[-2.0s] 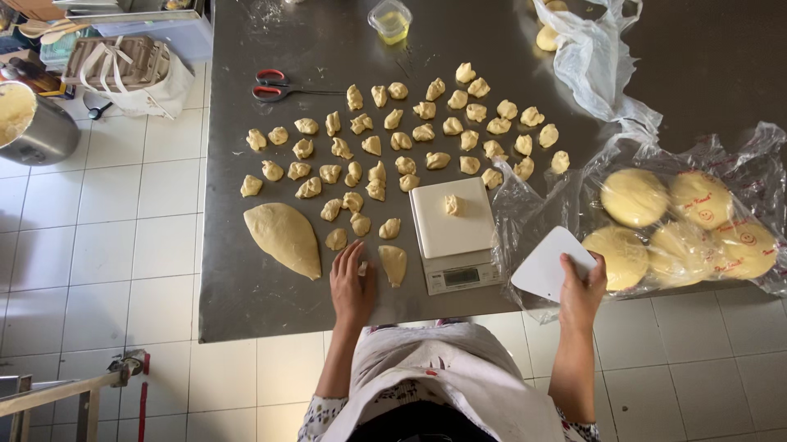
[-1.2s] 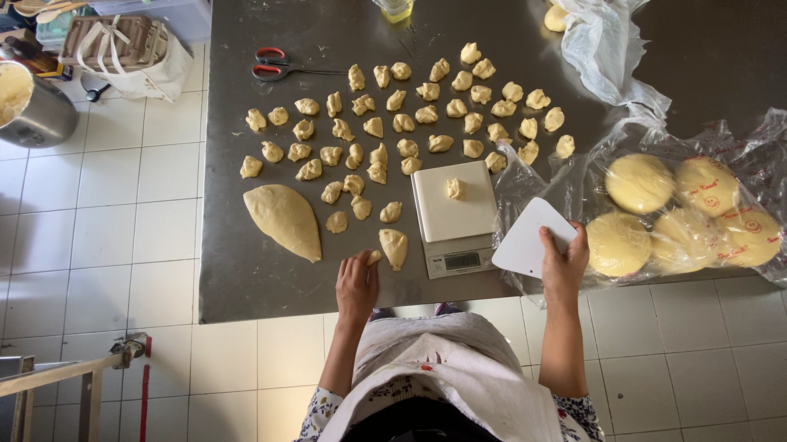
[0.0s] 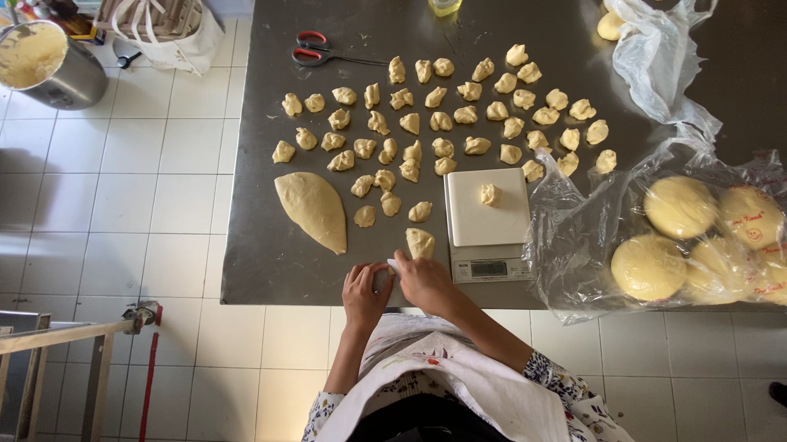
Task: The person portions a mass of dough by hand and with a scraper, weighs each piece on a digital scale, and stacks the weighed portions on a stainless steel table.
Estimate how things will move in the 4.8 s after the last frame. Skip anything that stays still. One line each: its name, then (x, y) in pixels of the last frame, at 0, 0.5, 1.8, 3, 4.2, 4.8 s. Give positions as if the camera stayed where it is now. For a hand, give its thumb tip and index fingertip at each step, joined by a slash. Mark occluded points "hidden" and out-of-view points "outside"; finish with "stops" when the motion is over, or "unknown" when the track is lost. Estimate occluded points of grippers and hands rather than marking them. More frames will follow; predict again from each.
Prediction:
white plastic dough scraper: (393, 264) (504, 255) (639, 265) (582, 229) (383, 249) (551, 263)
wedge of dough: (421, 243) (421, 243) (421, 243) (421, 243) (400, 239) (397, 252)
left hand: (392, 276)/(384, 266) (456, 228)/(449, 217) (450, 232)/(450, 219) (402, 208)/(404, 200) (388, 271)/(382, 259) (488, 231)/(483, 219)
right hand: (404, 276)/(403, 262) (508, 246)/(522, 237) (656, 257)/(677, 255) (593, 221)/(613, 213) (388, 258)/(387, 248) (561, 251)/(571, 243)

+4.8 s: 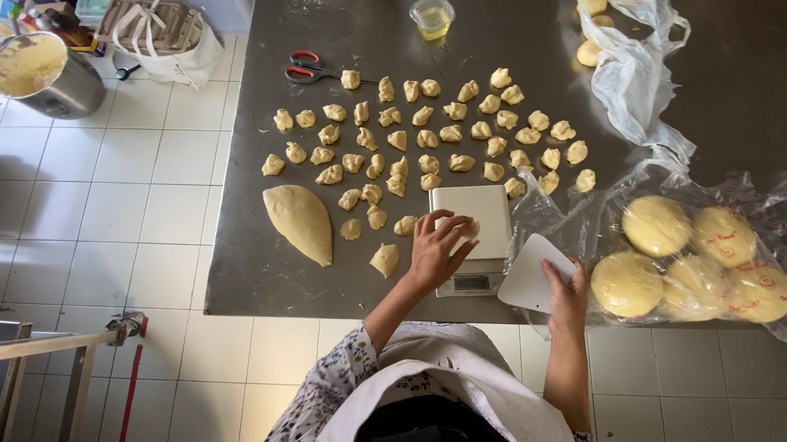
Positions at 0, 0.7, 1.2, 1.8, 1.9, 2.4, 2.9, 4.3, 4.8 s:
white plastic dough scraper: (535, 274) (523, 258) (533, 265) (504, 263) (495, 264) (564, 277) (635, 287) (385, 262) (477, 260)
wedge of dough: (385, 259) (392, 264) (401, 271) (397, 272) (406, 271) (406, 271) (406, 271) (383, 280) (393, 264)
small dough piece: (470, 228) (472, 220) (472, 220) (472, 220) (472, 220) (479, 224) (454, 89) stops
left hand: (474, 241)/(469, 229) (391, 272)/(388, 259) (393, 269)/(389, 265) (392, 265)/(390, 260) (394, 262)/(392, 250) (484, 233)/(480, 223) (467, 90)/(457, 84) (388, 289)/(380, 266) (406, 259)/(401, 241)
right hand: (545, 263)/(555, 255) (536, 246)/(544, 241) (546, 254)/(555, 250) (512, 253)/(523, 248) (505, 253)/(515, 248) (579, 268)/(594, 263) (656, 279)/(669, 277) (390, 277)/(393, 265) (485, 252)/(496, 243)

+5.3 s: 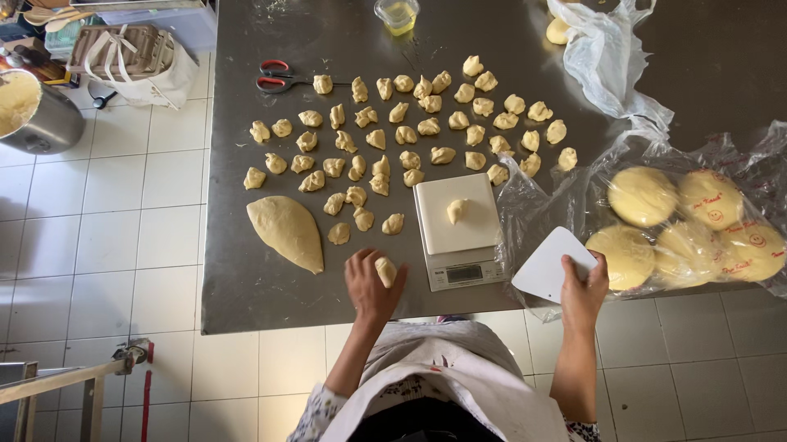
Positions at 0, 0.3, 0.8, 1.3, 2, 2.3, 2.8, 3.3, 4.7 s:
white plastic dough scraper: (551, 265) (531, 239) (530, 241) (442, 264) (421, 262) (533, 246) (593, 257) (614, 246) (639, 252)
wedge of dough: (385, 271) (389, 255) (398, 263) (397, 265) stops
small dough piece: (457, 210) (457, 210) (457, 210) (457, 210) (457, 210) (449, 203) (316, 94) stops
left hand: (405, 266)/(383, 251) (387, 271)/(386, 256) (393, 281)/(387, 266) (386, 279)/(377, 270) (378, 270)/(369, 260) (464, 221)/(463, 207) (381, 251)/(376, 250) (443, 228)/(442, 222) (304, 90)/(312, 95)
right hand: (565, 255)/(578, 250) (543, 230)/(557, 223) (541, 231)/(554, 225) (444, 254)/(452, 240) (422, 248)/(432, 236) (542, 238)/(557, 230) (610, 248)/(628, 243) (633, 237)/(650, 234) (655, 246)/(674, 243)

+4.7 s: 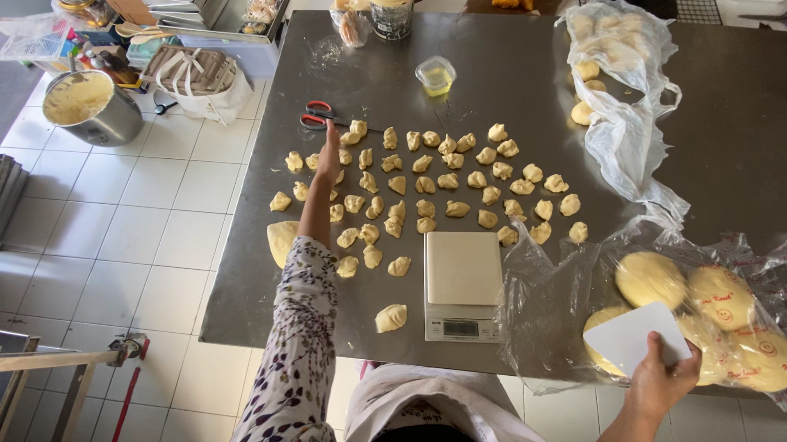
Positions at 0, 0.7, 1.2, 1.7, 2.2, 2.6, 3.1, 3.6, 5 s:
white plastic dough scraper: (633, 338) (392, 313) (398, 289) (539, 327) (523, 309) (519, 312) (518, 316) (590, 371) (498, 307)
wedge of dough: (391, 318) (370, 308) (381, 304) (381, 304) (387, 314) (386, 308) (384, 313) (382, 318) (423, 291)
small dough piece: hidden hidden (363, 302) (425, 255) (425, 255) (425, 255) (425, 255) (365, 233) (275, 178)
left hand: (326, 122)/(334, 126) (377, 323)/(369, 294) (367, 308)/(359, 291) (404, 298)/(397, 263) (379, 325)/(389, 305) (384, 318)/(381, 306) (413, 279)/(408, 255) (346, 226)/(364, 221) (407, 294)/(409, 283)
right hand: (651, 336)/(671, 335) (398, 312)/(402, 298) (399, 276)/(407, 269) (556, 319)/(567, 319) (539, 300)/(551, 298) (533, 302)/(546, 299) (532, 306)/(545, 303) (612, 367)/(627, 370) (510, 298)/(523, 294)

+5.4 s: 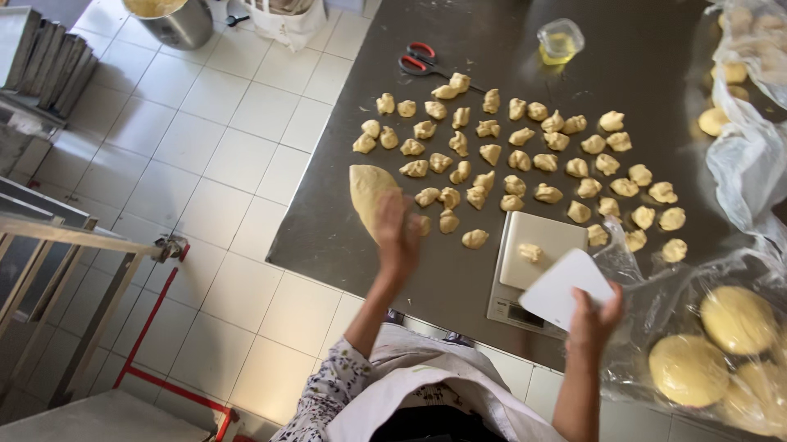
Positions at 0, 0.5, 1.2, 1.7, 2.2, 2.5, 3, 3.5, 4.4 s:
white plastic dough scraper: (566, 290) (475, 253) (354, 205) (346, 192) (475, 291) (500, 321) (516, 309) (552, 304) (505, 294)
large oval slab of dough: (369, 194) (376, 226) (366, 197) (382, 189) stops
long strip of dough: hidden hidden (328, 209) (319, 235) (447, 299) (506, 417) (427, 278) (429, 253) (434, 266)
left hand: (413, 220)/(405, 197) (360, 180)/(347, 167) (334, 206)/(311, 201) (314, 218)/(292, 221) (480, 369)/(462, 364) outside (406, 234)/(382, 233) (498, 318)/(502, 264) (392, 266)/(379, 244)
right hand: (574, 287)/(594, 277) (354, 174)/(355, 159) (358, 205)/(363, 195) (352, 193)/(349, 174) (489, 291)/(440, 255) (505, 318)/(496, 341) (524, 304)/(496, 306) (571, 308)/(538, 276) (519, 297)/(517, 283)

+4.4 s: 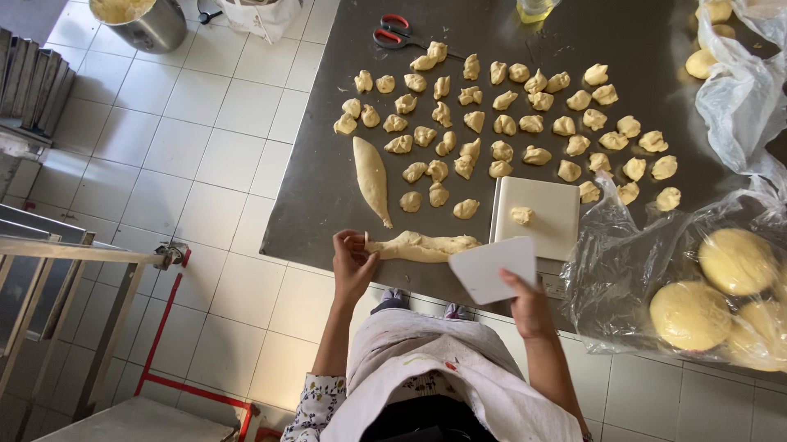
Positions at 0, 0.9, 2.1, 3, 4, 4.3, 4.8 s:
white plastic dough scraper: (493, 269) (357, 242) (621, 266) (627, 291) (691, 329) (663, 308) (496, 267)
wedge of dough: (521, 215) (521, 215) (521, 215) (521, 214) hidden hidden (636, 100)
left hand: (378, 252)/(362, 231) (352, 259)/(344, 250) (409, 259)/(417, 236) (519, 243)/(519, 215) (663, 119)/(646, 101) (654, 130)/(687, 90) (470, 274)/(473, 240)
right hand: (507, 270)/(505, 257) (358, 235)/(362, 223) (650, 274)/(656, 260) (644, 298)/(660, 286) (711, 338)/(722, 331) (680, 314)/(691, 309) (502, 265)/(508, 249)

